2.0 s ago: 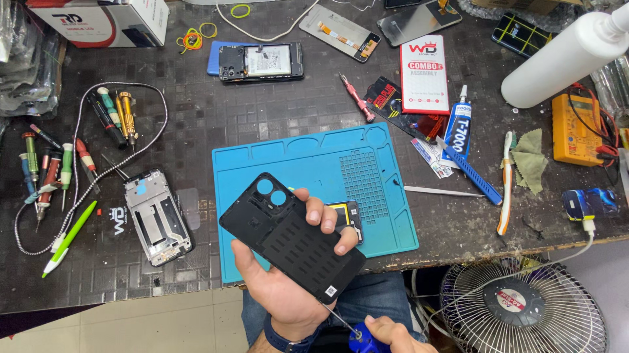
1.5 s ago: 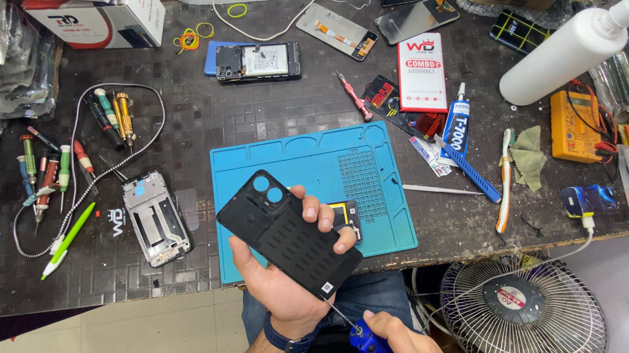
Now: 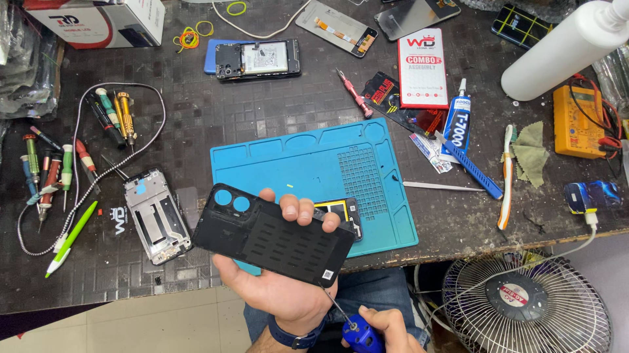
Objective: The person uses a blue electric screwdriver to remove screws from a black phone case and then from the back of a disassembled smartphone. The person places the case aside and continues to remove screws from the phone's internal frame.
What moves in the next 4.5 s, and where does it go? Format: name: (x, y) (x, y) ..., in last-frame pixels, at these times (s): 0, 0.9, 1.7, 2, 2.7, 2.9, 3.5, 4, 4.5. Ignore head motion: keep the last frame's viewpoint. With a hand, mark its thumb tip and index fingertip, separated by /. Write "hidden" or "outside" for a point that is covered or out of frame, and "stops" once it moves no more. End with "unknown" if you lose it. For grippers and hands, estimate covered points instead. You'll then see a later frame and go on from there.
black phone back cover: (274, 235) (269, 282) (268, 286) (268, 287) (361, 338) (332, 314) (271, 291) stops
blue electric screwdriver: (361, 333) (368, 332) (363, 337) (361, 338) (404, 324) (397, 331) (374, 341) (371, 342) (369, 345)
left hand: (212, 254)/(269, 196) (198, 251)/(254, 271) (196, 259)/(256, 276) (199, 258)/(256, 277) (386, 268)/(415, 278) (338, 230)/(376, 245) (219, 258)/(259, 291) (222, 264)/(259, 292) (225, 268)/(261, 291)
right hand: (356, 325)/(369, 310) (350, 343)/(368, 306) (353, 337)/(368, 312) (355, 326)/(370, 312) (393, 332)/(415, 302) (378, 338)/(400, 306) (369, 324)/(378, 315) (375, 327)/(380, 320) (375, 331)/(379, 326)

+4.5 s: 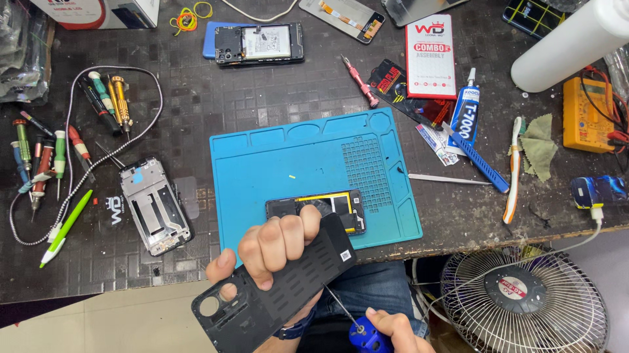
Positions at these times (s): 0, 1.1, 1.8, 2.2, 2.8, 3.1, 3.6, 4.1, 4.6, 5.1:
black phone back cover: (274, 285) (286, 283) (291, 277) (290, 277) (294, 276) (295, 273) (299, 262) (302, 253) (370, 278) (338, 234)
blue electric screwdriver: (368, 336) (356, 344) (361, 341) (359, 340) (355, 346) (350, 349) (343, 352) (359, 349) (411, 326) (402, 320)
left hand: (226, 261)/(263, 284) (241, 259)/(275, 282) (246, 254)/(280, 273) (244, 254)/(278, 273) (249, 253)/(282, 272) (251, 246)/(283, 267) (259, 253)/(290, 259) (267, 255)/(293, 251) (357, 297)/(364, 274) (327, 231)/(382, 191)
right hand: (374, 323)/(378, 317) (363, 325)/(369, 325) (371, 325)/(374, 324) (369, 327)/(371, 326) (362, 327)/(368, 330) (359, 330)/(367, 329) (354, 330)/(366, 324) (353, 335)/(368, 315) (375, 337)/(397, 295) (378, 325)/(402, 289)

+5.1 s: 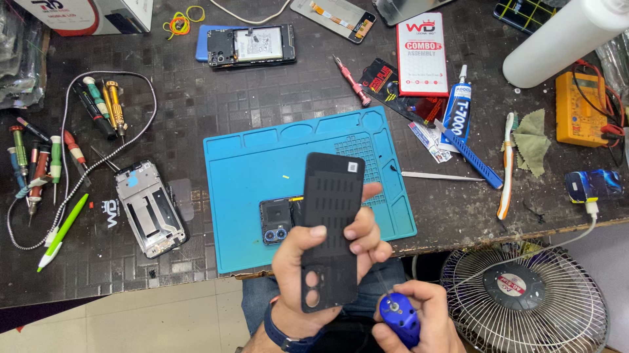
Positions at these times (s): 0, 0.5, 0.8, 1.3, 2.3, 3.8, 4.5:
black phone back cover: (331, 232) (315, 217) (319, 215) (318, 216) (315, 216) stops
blue electric screwdriver: (400, 319) (387, 316) (382, 318) (379, 323) (380, 330) (382, 321) (377, 329)
left hand: (319, 229)/(375, 189) (291, 208)/(365, 172) (293, 200)/(376, 179) (288, 207)/(374, 179) (284, 212)/(369, 178) (284, 210)/(365, 176) (282, 213)/(359, 176)
right hand: (376, 324)/(400, 287) (373, 318)/(399, 289) (365, 322)/(391, 293) (365, 327)/(388, 294) (364, 336)/(385, 297) (365, 329)/(392, 295) (363, 337)/(382, 299)

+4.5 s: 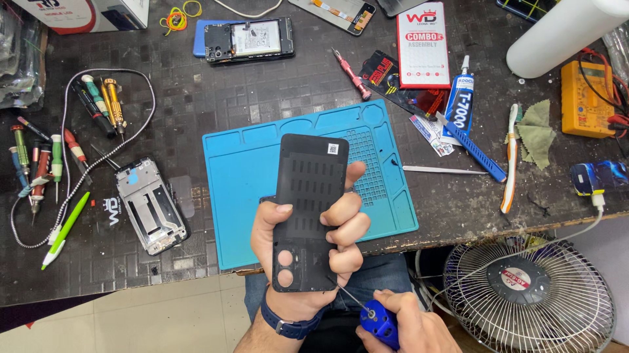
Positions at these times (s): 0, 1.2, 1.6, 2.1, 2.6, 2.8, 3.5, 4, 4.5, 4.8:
black phone back cover: (310, 213) (304, 213) (304, 215) (304, 213) (289, 220) (283, 224) (283, 216) stops
left hand: (281, 209)/(359, 171) (276, 209)/(348, 171) (277, 212)/(349, 171) (276, 210)/(349, 169) (266, 227)/(331, 164) (264, 235)/(325, 162) (287, 254)/(313, 142) (282, 248)/(304, 145) (281, 254)/(303, 150) (283, 255)/(304, 151)

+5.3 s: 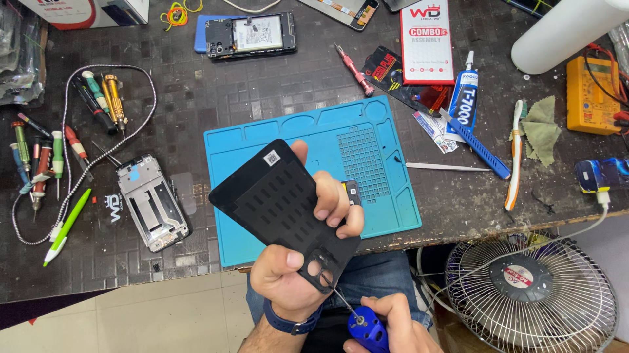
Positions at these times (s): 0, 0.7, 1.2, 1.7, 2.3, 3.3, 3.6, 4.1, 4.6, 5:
black phone back cover: (283, 214) (259, 273) (249, 292) (251, 297) (243, 301) (243, 310) (236, 303) (323, 216) (342, 223) (345, 224)
blue electric screwdriver: (368, 329) (365, 335) (370, 330) (370, 330) (382, 324) (372, 326) (375, 324) (400, 308) (383, 311) (372, 324)
left hand: (296, 257)/(302, 145) (264, 319)/(261, 206) (250, 284)/(251, 270) (238, 301)/(252, 277) (268, 316)/(245, 285) (279, 322)/(252, 298) (241, 313)/(241, 288) (285, 183)/(363, 175) (311, 185)/(379, 191) (314, 181)/(385, 189)
right hand: (350, 343)/(371, 298) (349, 346)/(368, 308) (350, 344)/(370, 301) (351, 343)/(370, 301) (364, 331)/(385, 293) (353, 338)/(373, 300) (355, 333)/(376, 297) (383, 310)/(408, 273) (375, 323)/(382, 284) (366, 335)/(370, 297)

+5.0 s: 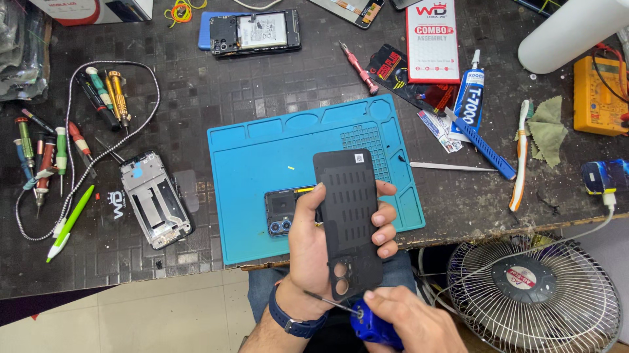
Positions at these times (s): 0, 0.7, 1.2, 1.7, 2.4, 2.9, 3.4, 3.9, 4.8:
black phone back cover: (348, 224) (261, 252) (253, 277) (249, 288) (247, 293) (247, 295) (253, 295) (251, 296) (251, 304)
blue electric screwdriver: (374, 324) (373, 333) (368, 336) (366, 337) (362, 338) (364, 338) (360, 337) (361, 333) (352, 329)
left hand: (318, 180)/(389, 189) (218, 307)/(255, 201) (222, 338)/(235, 223) (228, 349)/(230, 240) (227, 350)/(230, 248) (228, 348)/(233, 250) (247, 345)/(239, 253) (237, 348)/(241, 251) outside/(228, 256)
right hand: (368, 334)/(372, 297) (353, 340)/(378, 304) (349, 338)/(376, 309) (345, 344)/(373, 310) (347, 338)/(368, 311) (349, 341)/(369, 312) (359, 326)/(366, 316) (346, 337)/(365, 312) (351, 318)/(359, 308)

